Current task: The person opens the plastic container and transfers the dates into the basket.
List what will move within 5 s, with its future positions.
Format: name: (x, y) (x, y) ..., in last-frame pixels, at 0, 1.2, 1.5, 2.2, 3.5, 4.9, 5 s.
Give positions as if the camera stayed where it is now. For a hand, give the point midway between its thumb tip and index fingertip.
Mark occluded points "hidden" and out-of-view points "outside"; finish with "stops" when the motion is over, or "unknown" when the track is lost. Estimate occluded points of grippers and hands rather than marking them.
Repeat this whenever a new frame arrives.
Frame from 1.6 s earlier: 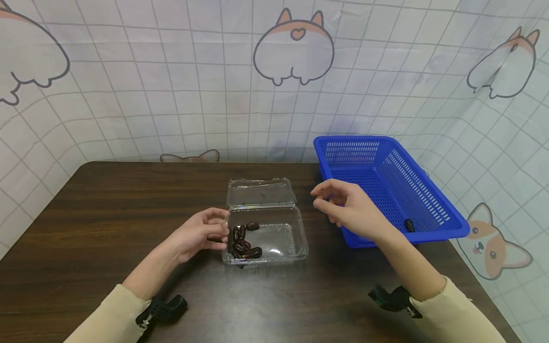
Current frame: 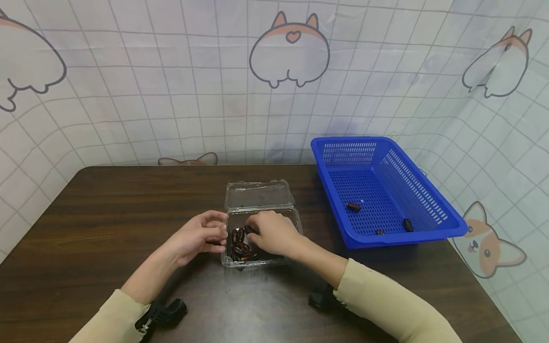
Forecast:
dark brown date: (250, 230) (256, 229) (262, 227) (278, 218) (347, 191) hidden hidden
right hand: (248, 229) (255, 230) (261, 227) (278, 217) (343, 190) (341, 194) (332, 196)

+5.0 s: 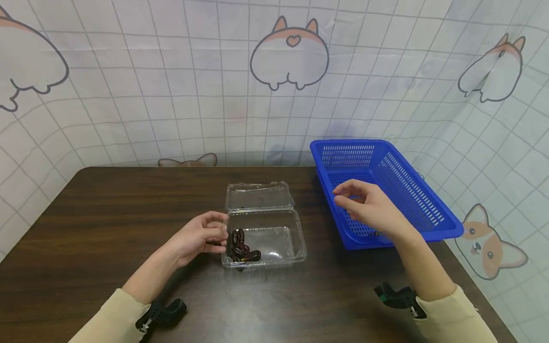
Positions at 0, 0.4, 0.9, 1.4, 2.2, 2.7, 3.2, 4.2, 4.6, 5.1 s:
dark brown date: (253, 255) (253, 255) (253, 255) (255, 254) (254, 249) (255, 237) (268, 217) (313, 195) (333, 191) (347, 191)
right hand: (331, 197) (292, 211) (258, 237) (254, 250) (257, 246) (261, 235) (273, 217) (315, 196) (334, 193) (348, 193)

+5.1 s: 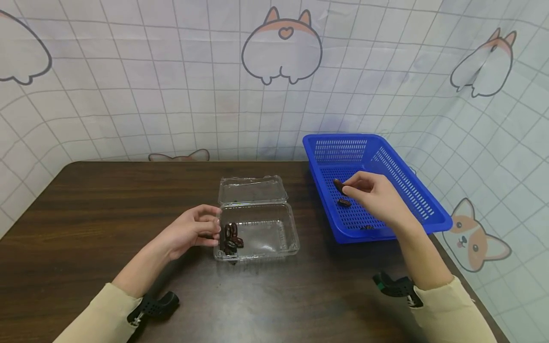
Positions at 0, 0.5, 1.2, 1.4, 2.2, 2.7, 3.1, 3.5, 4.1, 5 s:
dark brown date: (339, 186) (345, 190) (341, 218) stops
dark brown date: (238, 243) (238, 243) (238, 243) (238, 243) (238, 243) (238, 243) (238, 241) (238, 239) (240, 237) (253, 220)
right hand: (340, 188) (346, 192) (322, 186) (311, 188) (256, 221) (241, 233) (239, 237) (239, 238) (241, 236) (251, 221)

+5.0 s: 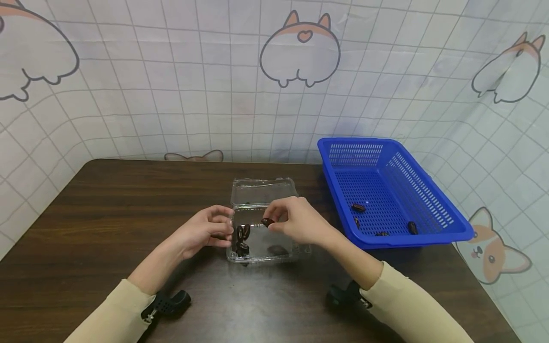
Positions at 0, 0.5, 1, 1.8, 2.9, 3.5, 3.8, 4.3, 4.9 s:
dark brown date: (268, 222) (286, 208) (308, 199) (347, 186) (363, 224) stops
right hand: (266, 223) (284, 210) (303, 199) (340, 188) (353, 194) (316, 197) (292, 208) (264, 222) (248, 228)

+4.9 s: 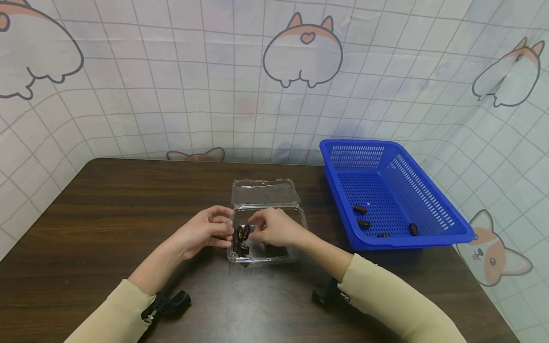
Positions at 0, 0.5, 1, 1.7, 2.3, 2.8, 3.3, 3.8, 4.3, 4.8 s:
dark brown date: (246, 232) (246, 232) (246, 235) (257, 230) (275, 218) (293, 211) (319, 198) (344, 189) (362, 193) (372, 233)
right hand: (249, 228) (246, 234) (247, 235) (256, 226) (274, 217) (291, 208) (315, 198) (340, 186) (357, 189) (361, 195)

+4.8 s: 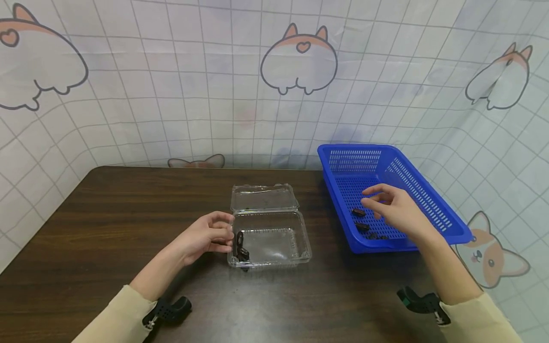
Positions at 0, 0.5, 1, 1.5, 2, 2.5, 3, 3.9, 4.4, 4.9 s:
dark brown date: (240, 238) (240, 238) (240, 238) (240, 238) (240, 238) (240, 240) (241, 240) (318, 205) (381, 209) (381, 212)
right hand: (358, 197) (346, 196) (307, 201) (262, 226) (244, 233) (241, 238) (241, 238) (315, 207) (374, 206) (375, 208)

